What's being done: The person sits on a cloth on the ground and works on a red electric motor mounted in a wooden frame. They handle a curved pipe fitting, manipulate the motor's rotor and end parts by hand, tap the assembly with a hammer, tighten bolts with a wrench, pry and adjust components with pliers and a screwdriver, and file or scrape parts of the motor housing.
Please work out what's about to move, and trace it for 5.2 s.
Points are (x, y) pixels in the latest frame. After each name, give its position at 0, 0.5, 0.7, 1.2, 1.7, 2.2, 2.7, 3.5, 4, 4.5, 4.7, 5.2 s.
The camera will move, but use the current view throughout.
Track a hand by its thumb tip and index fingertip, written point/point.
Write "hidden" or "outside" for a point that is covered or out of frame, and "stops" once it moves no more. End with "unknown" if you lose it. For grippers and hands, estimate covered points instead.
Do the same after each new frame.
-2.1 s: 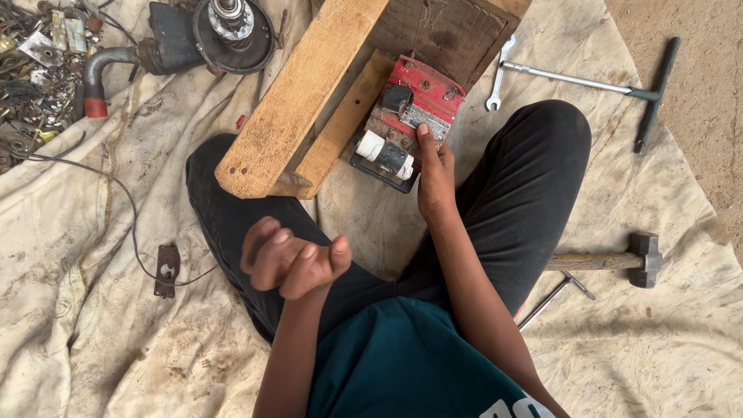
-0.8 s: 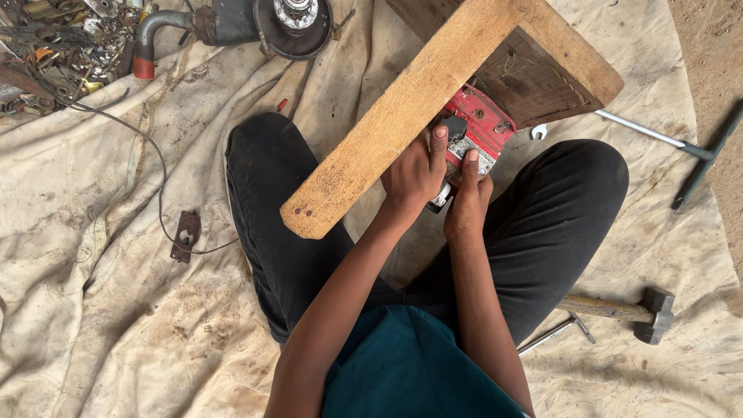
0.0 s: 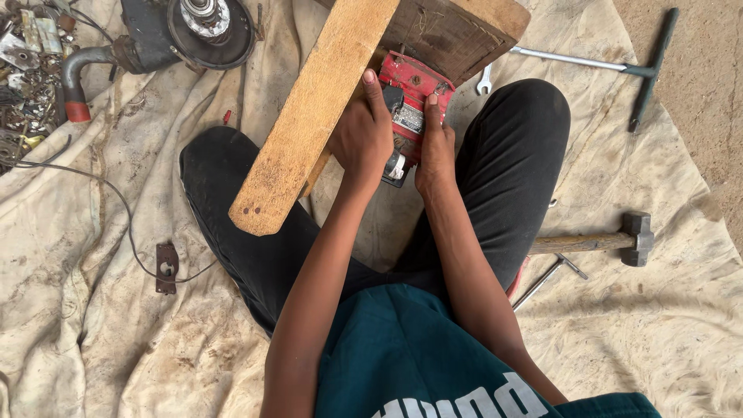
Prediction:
red motor unit mounted in a wooden frame: (404, 110) (405, 125) (407, 133) (404, 130) (406, 108) (406, 106) (407, 105) (405, 104) (398, 106) (399, 108) (402, 113) (406, 112)
green-handled screwdriver: hidden hidden hidden hidden hidden hidden hidden hidden (171, 192) (139, 185) (128, 267) (486, 165)
left hand: (370, 71)/(373, 96) (365, 116)/(367, 110) (371, 131)/(357, 115) (356, 124)/(348, 111) (407, 107)/(374, 89) (399, 103)/(373, 79) (401, 93)/(378, 83) (397, 95)/(375, 77) (56, 275)/(67, 268) (146, 179)/(137, 180) (121, 253)/(115, 267) (410, 139)/(410, 147)
right hand: (434, 96)/(409, 115) (438, 110)/(412, 127) (439, 120)/(423, 133) (439, 115)/(409, 123) (438, 96)/(411, 95) (439, 92)/(411, 94) (440, 89)/(413, 91) (439, 88)/(411, 92) (434, 92)/(408, 99) (435, 94)/(418, 105) (423, 145)/(456, 128) (491, 173)/(496, 166)

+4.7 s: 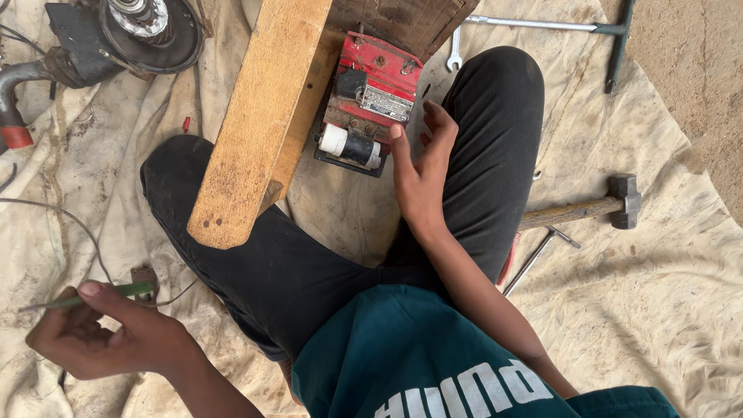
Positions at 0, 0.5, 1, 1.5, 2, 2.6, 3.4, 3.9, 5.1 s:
red motor unit mounted in a wooden frame: (371, 98) (376, 96) (383, 105) (388, 106) (391, 105) (394, 106) (411, 106) (396, 98) (398, 99)
green-handled screwdriver: (91, 297) (465, 142) (425, 100) (418, 96) (409, 83) (413, 78) (428, 68) (410, 79) (419, 58)
left hand: (85, 283)/(81, 299) (382, 123)/(384, 133) (368, 93)/(369, 71) (364, 96)/(371, 68) (366, 92)/(370, 80) (372, 93)/(375, 102) (380, 94)/(378, 88) (371, 86)/(370, 99) (376, 88)/(366, 84)
right hand: (398, 129)/(430, 107) (471, 150)/(476, 141) (428, 91)/(426, 85) (417, 87)/(420, 82) (400, 78)/(425, 29) (408, 61)/(420, 61) (446, 41)/(428, 55) (434, 44)/(431, 50) (419, 19)/(405, 42)

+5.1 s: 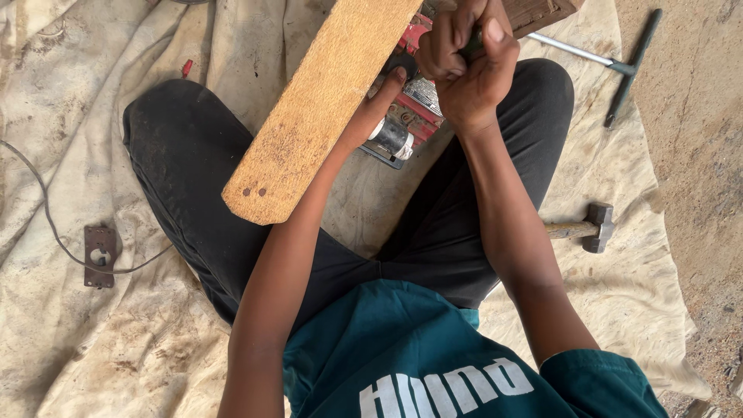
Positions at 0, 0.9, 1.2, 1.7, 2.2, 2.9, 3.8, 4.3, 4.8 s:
red motor unit mounted in a wooden frame: (416, 91) (414, 90) (415, 91) (410, 92) (408, 96) (403, 93) (418, 95) (428, 99) (418, 98)
green-handled screwdriver: (462, 53) (465, 60) (467, 61) (448, 60) (425, 72) hidden (446, 68) (448, 74) (438, 75)
left hand: (405, 75)/(391, 68) (403, 74)/(390, 62) (402, 75)/(393, 66) (402, 74)/(398, 74) (399, 77)/(397, 68) (395, 71)/(392, 52) (413, 100)/(424, 71) (427, 95)/(443, 63) (414, 82)/(431, 71)
right hand: (493, 13)/(463, 34) (513, 27)/(497, 35) (519, 27)/(503, 30) (492, 30)/(466, 38) (474, 29)/(464, 74) (470, 31)/(455, 31) (460, 54)/(482, 42) (457, 66)/(469, 52) (439, 64)/(472, 47)

